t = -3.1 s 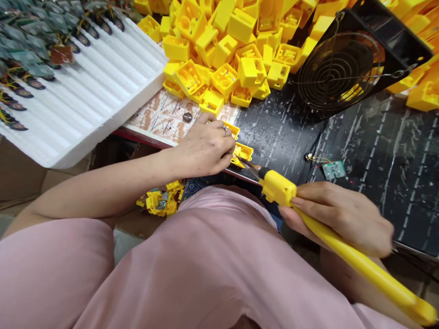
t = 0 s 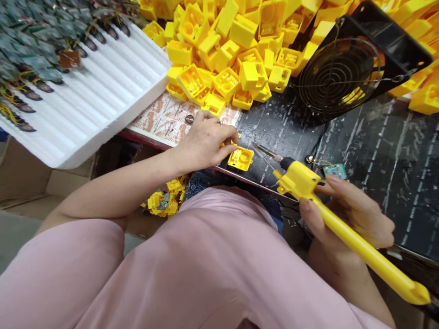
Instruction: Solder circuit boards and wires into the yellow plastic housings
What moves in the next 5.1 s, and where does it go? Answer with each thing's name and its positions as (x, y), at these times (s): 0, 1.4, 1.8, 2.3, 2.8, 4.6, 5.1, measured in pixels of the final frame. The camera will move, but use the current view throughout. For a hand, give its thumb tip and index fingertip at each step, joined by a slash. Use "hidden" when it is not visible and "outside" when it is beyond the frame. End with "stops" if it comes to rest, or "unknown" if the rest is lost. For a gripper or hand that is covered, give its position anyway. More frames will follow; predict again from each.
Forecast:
yellow soldering gun: (313, 196) hidden (330, 187) (415, 184) outside (356, 195) (293, 195)
yellow plastic housing: (214, 104) (214, 104) (214, 104) (224, 114) (244, 150) (242, 156) (243, 156)
green circuit board with wires: (335, 172) (335, 172) (335, 172) (335, 172) (360, 174) hidden hidden
left hand: (232, 145)/(232, 147) (239, 160)/(247, 146) (205, 151)/(206, 140) (224, 110)/(228, 109) (241, 154)/(249, 135) (231, 145)/(231, 148) (231, 146)/(230, 148)

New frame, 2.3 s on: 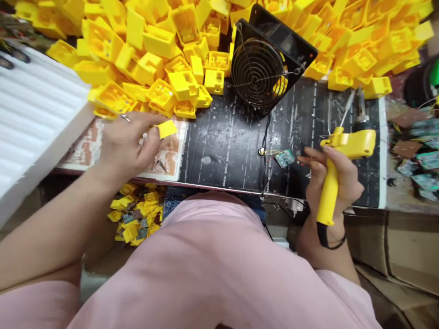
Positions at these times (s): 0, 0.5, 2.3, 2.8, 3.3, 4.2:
yellow soldering gun: (338, 157) (354, 162) (277, 190) (244, 196) (245, 198) (248, 200)
yellow plastic housing: (166, 129) (197, 160) (199, 166) stops
left hand: (161, 126)/(171, 121) (195, 165)/(201, 143) (183, 158)/(187, 159) (185, 159)/(187, 159) (185, 158)/(187, 160) (185, 165)/(186, 171)
right hand: (307, 161)/(317, 150) (293, 158)/(337, 148) (266, 213)/(274, 157) (232, 198)/(236, 199) unknown

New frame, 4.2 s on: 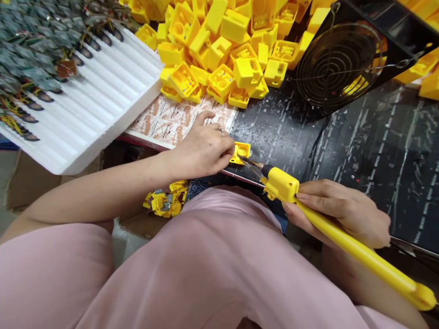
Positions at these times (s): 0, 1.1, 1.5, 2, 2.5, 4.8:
yellow soldering gun: (296, 199) (328, 182) (346, 190) (351, 185) (306, 153) (279, 148)
yellow plastic housing: (240, 153) (239, 154) (199, 167) hidden hidden hidden
yellow plastic housing: hidden hidden hidden (217, 117) (242, 155) (252, 154)
left hand: (229, 152)/(225, 158) (225, 149)/(220, 154) (218, 172)/(226, 165) (222, 129)/(230, 106) (241, 164)/(250, 130) outside
right hand: (283, 202)/(290, 204) (306, 180)/(343, 155) (336, 183)/(373, 168) (346, 188)/(388, 170) (269, 172)/(280, 158) (252, 162)/(258, 145)

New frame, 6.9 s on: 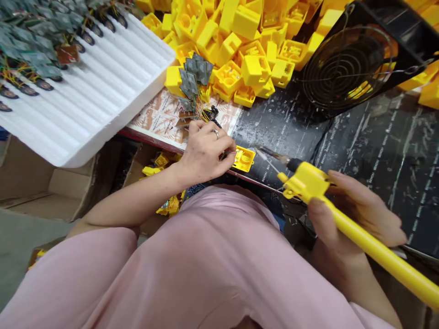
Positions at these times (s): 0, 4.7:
left hand: (233, 147)/(230, 153) (201, 128)/(196, 127)

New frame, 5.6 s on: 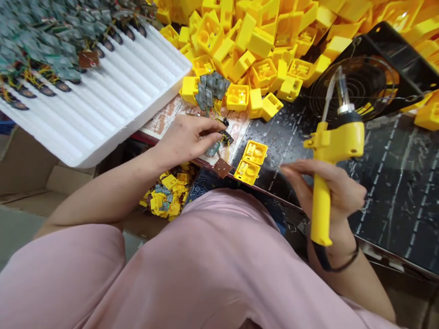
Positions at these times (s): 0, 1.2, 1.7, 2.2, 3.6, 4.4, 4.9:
yellow soldering gun: (327, 157) (372, 194) (305, 188) (304, 188) (314, 191) (314, 178) (323, 172)
left hand: (220, 135)/(223, 133) (247, 140)/(243, 144) (248, 140)/(242, 143) (248, 140)/(242, 144) (240, 149)/(235, 154) stops
right hand: (279, 170)/(290, 161) (391, 197)/(387, 166) (289, 184)/(302, 189) (290, 183)/(301, 191) (304, 195)/(305, 193) (314, 186)/(315, 184) unknown

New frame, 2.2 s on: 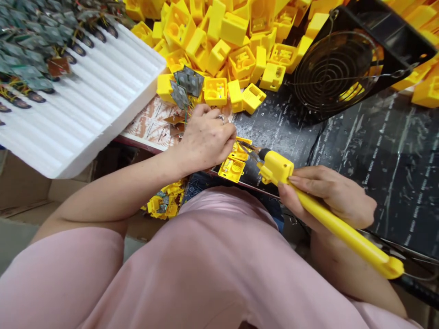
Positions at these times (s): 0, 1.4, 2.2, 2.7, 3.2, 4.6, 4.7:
yellow soldering gun: (289, 183) (299, 186) (295, 173) (307, 165) (317, 157) (317, 133) (299, 113)
left hand: (233, 136)/(228, 140) (224, 147)/(221, 151) (227, 146)/(221, 148) (227, 146)/(220, 149) (225, 131)/(225, 124) unknown
right hand: (275, 179)/(286, 187) (288, 191)/(290, 188) (295, 181)/(298, 179) unknown

